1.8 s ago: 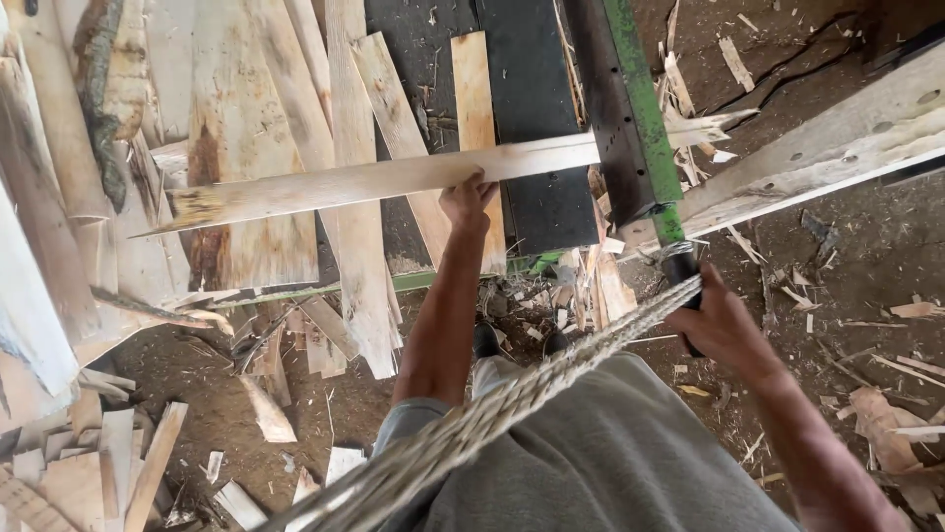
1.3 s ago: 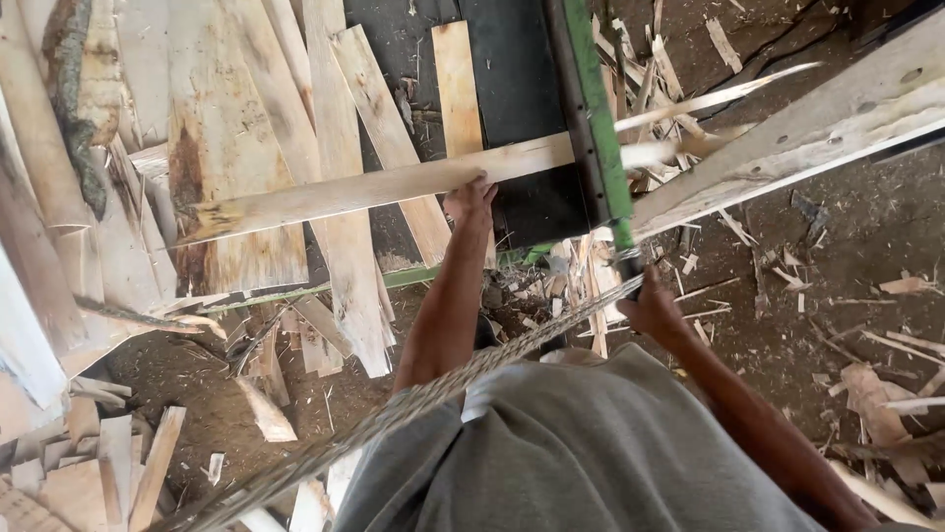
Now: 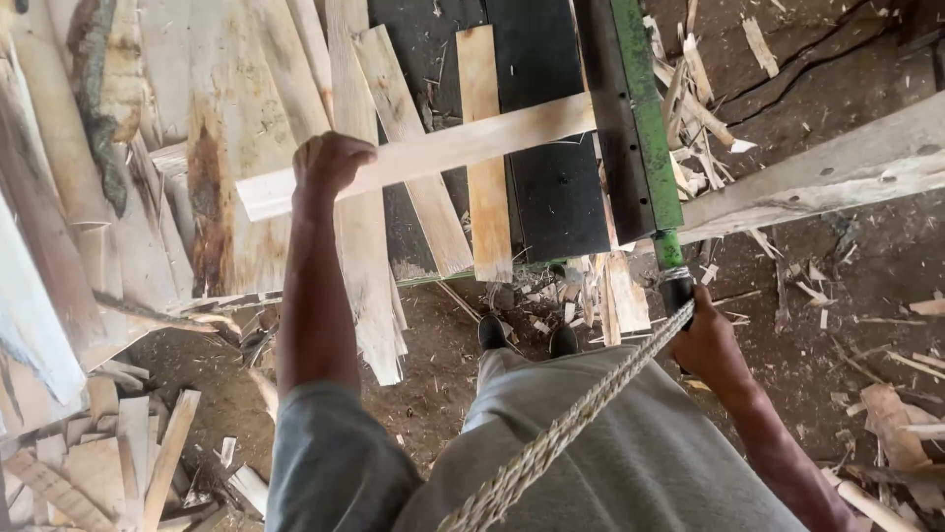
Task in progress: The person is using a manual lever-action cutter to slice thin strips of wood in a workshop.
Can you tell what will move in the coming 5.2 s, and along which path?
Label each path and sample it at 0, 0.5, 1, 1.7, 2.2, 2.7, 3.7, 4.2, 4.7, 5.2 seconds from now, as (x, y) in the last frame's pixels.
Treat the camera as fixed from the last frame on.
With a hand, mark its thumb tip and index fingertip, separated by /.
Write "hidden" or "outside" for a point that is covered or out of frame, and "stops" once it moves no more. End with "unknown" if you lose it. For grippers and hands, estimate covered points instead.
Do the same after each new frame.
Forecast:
green cutter lever with blade: (638, 133) (649, 146) (588, 148) (517, 224) stops
pale medium-length wood strip: (421, 155) (435, 161) (412, 194) (350, 225) (256, 245) outside hidden hidden hidden hidden
short orange-stained wood strip: (484, 163) (484, 163) (484, 163) (484, 163) (484, 163) (484, 163) (484, 163) (378, 240) (317, 286) (401, 327)
short pale wood strip: (406, 133) (406, 133) (406, 133) (406, 133) (406, 133) (406, 133) (421, 198) (417, 207) (396, 224) (423, 198)
left hand: (368, 162)/(367, 158) (383, 156)/(382, 155) (392, 245)/(395, 239) (388, 294)/(381, 280) (371, 357)/(349, 336) (62, 521)/outside (391, 333)/(370, 317) (396, 325)/(376, 310) (474, 271)/(471, 250) (488, 241)/(484, 203)
right hand: (674, 327)/(686, 295) (679, 337)/(686, 308) (646, 334)/(656, 311) (550, 322)/(539, 322) (424, 355)/(420, 347) (432, 341)/(430, 332) (542, 228)/(536, 218) (510, 259)/(541, 226) (518, 303)/(529, 262) (603, 312)/(617, 278)

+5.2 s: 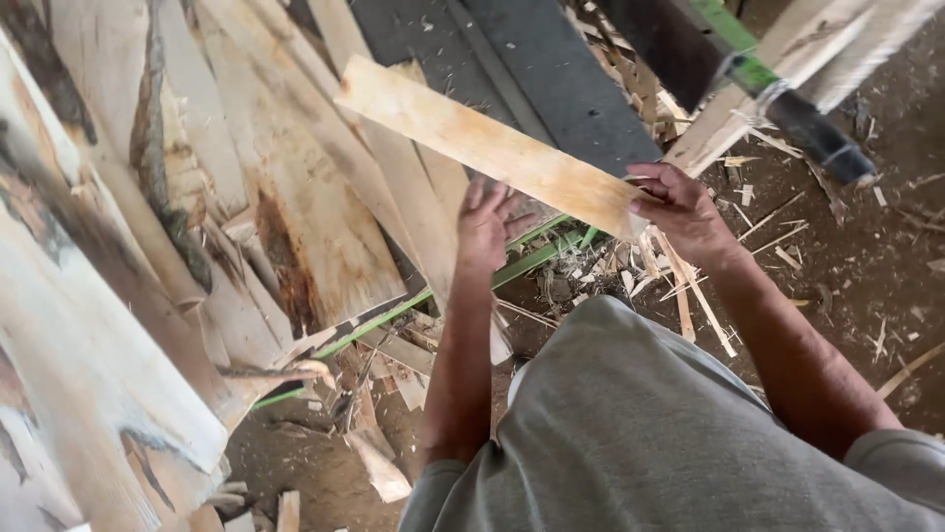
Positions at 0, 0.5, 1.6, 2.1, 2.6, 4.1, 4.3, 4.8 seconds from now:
green cutter lever with blade: (694, 37) (694, 37) (589, 78) (577, 24) outside stops
short orange-stained wood strip: (487, 145) (515, 179) (494, 159) (443, 234) (408, 242) outside outside hidden
short pale wood strip: (443, 174) (443, 174) (443, 174) (443, 174) (344, 216) outside outside hidden
left hand: (501, 191)/(482, 169) (497, 168)/(498, 171) (477, 171)/(475, 173) (461, 234)/(457, 235) (407, 273)/(403, 270) (279, 531)/(286, 504) outside (381, 406)/(368, 390)
right hand: (633, 208)/(630, 173) (705, 166)/(692, 153) (684, 229)/(682, 203) (707, 174)/(674, 178) (489, 260)/(483, 253) (425, 360)/(411, 351) (431, 352)/(417, 344) (459, 330)/(452, 271)

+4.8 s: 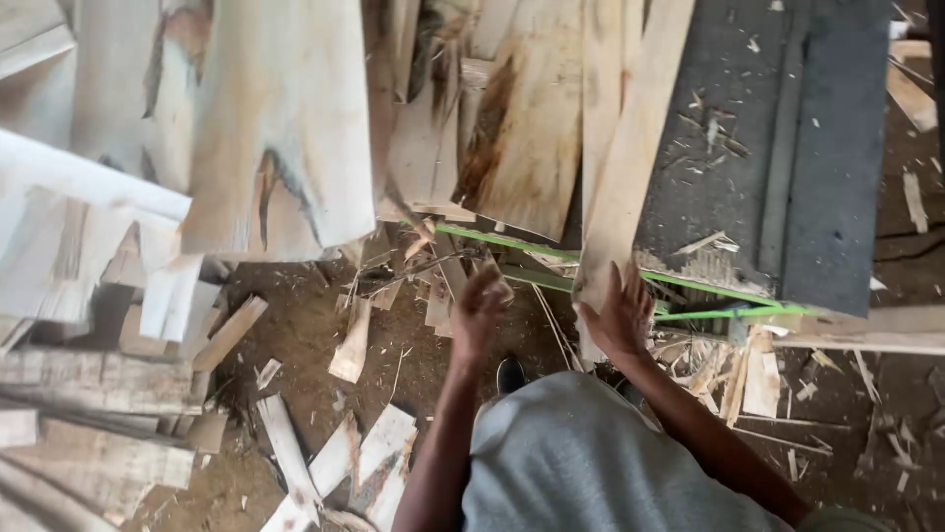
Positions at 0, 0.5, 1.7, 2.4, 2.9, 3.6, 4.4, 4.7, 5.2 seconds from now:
green cutter lever with blade: outside outside outside outside (936, 196) (918, 197) (860, 202) (879, 183) (909, 163)
long wood strip with dark knot: (638, 140) (674, 122) (849, 161) (840, 160) (813, 181) (814, 185) (799, 181) (810, 165) (781, 139)
left hand: (494, 290)/(491, 269) (586, 291)/(585, 287) (761, 319)/(750, 266) (776, 287)/(769, 236) (764, 282)/(758, 231) (763, 274)/(762, 229) (741, 276)/(740, 226) (761, 269)/(741, 237) (756, 204)/(750, 203)
right hand: (574, 303)/(618, 262) (585, 303)/(620, 271) (896, 368)/(853, 348) (906, 410)/(932, 377) (882, 406)/(893, 376) (868, 391)/(883, 376) (803, 393)/(822, 379) (813, 387)/(828, 373) (849, 408)/(861, 376)

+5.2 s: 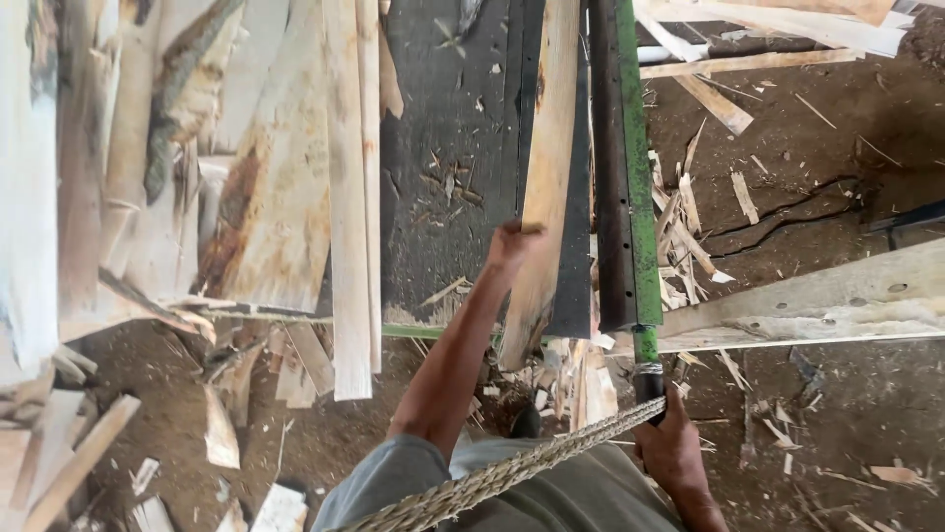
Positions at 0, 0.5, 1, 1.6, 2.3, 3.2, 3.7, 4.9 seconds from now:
green cutter lever with blade: (628, 170) (658, 207) (644, 223) (639, 229) (665, 220) (650, 165) (649, 146) hidden
long wood strip with dark knot: (549, 163) (445, 125) (331, 242) (359, 192) (356, 219) (322, 119) (496, 173) (280, 293)
left hand: (544, 229)/(545, 228) (519, 211)/(508, 211) (526, 240)/(518, 236) (501, 231)/(494, 231) (495, 232)/(490, 230) (489, 243)/(488, 237) (484, 292)/(474, 279) (323, 358)/(310, 348)
right hand: (638, 423)/(657, 383) (651, 416)/(666, 388) (637, 423)/(671, 394) (641, 429)/(665, 399) (691, 416)/(688, 412) (643, 399)/(658, 378) (637, 387)/(655, 375) (471, 385)/(464, 376)

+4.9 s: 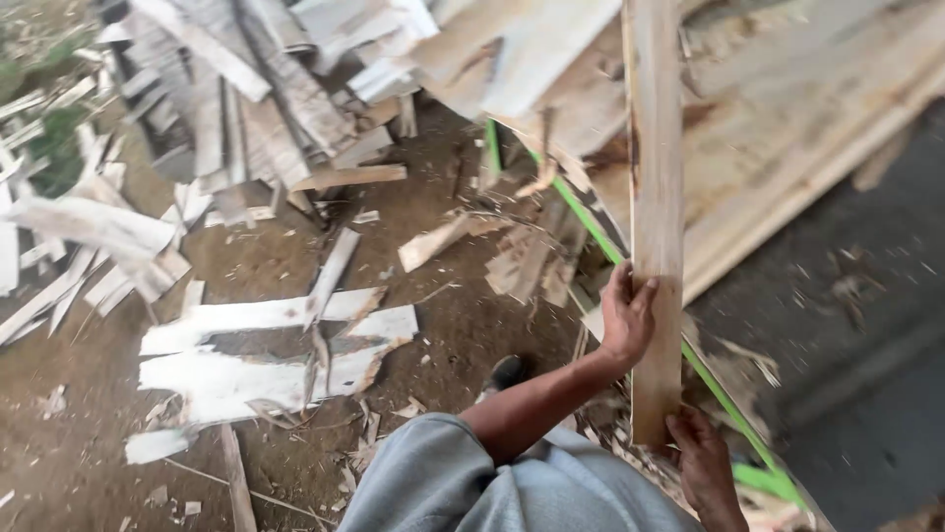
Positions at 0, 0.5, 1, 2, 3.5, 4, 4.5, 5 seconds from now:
long wood strip with dark knot: (656, 207) (199, 102) hidden hidden hidden hidden hidden hidden
long pale wood strip: (812, 163) (812, 163) (812, 163) (729, 243) (750, 329) (746, 299) (742, 284) (764, 277)
long wood strip with brown marks: outside outside outside (777, 240) (736, 289) (762, 280) (821, 284) (800, 260)
left hand: (651, 278)/(641, 261) (212, 217)/(252, 205) (536, 336)/(546, 330) (603, 334)/(608, 328) (679, 391)/(688, 397) (710, 358)/(731, 391) (672, 340)/(709, 385) (681, 344)/(714, 388)
right hand: (671, 416)/(667, 403) (356, 231)/(359, 203) (593, 360)/(643, 342) (687, 396)/(701, 396) (639, 477)/(683, 486) (611, 489)/(686, 502) (669, 485)/(730, 484) (638, 453)/(695, 445)

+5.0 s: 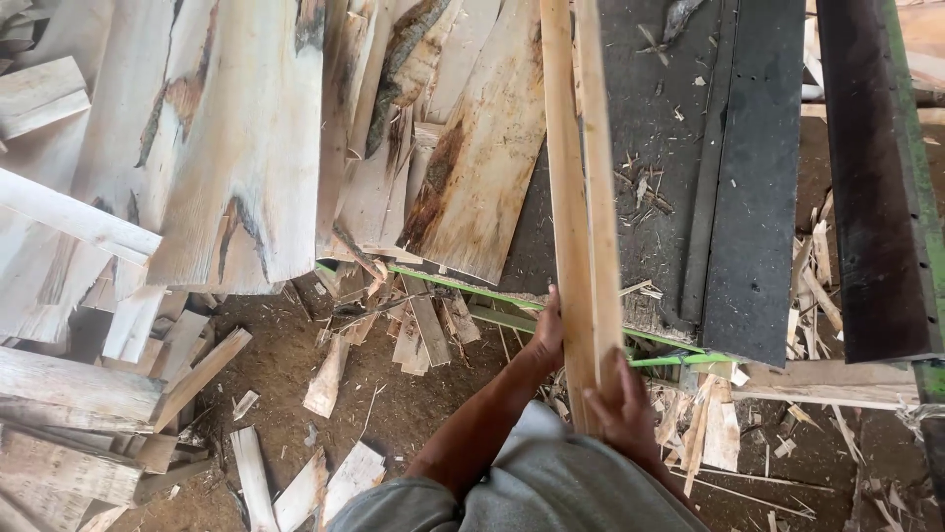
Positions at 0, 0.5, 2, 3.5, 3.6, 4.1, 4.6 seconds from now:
long pale wood strip: (569, 207) (580, 202) outside stops
long wood strip with brown marks: (600, 199) (583, 202) outside stops
short white wood strip: (77, 214) (77, 214) (77, 214) outside outside outside outside
left hand: (548, 287)/(591, 300) (589, 282)/(574, 282) (133, 431)/(126, 413) (63, 248)/outside (64, 258)/(17, 260) outside (171, 314)/(135, 304)
right hand: (587, 393)/(614, 353) (591, 413)/(590, 390) (282, 451)/(280, 438) (296, 260)/(293, 249) (297, 262)/(294, 252) (296, 268)/(293, 258) (347, 252)/(356, 209)

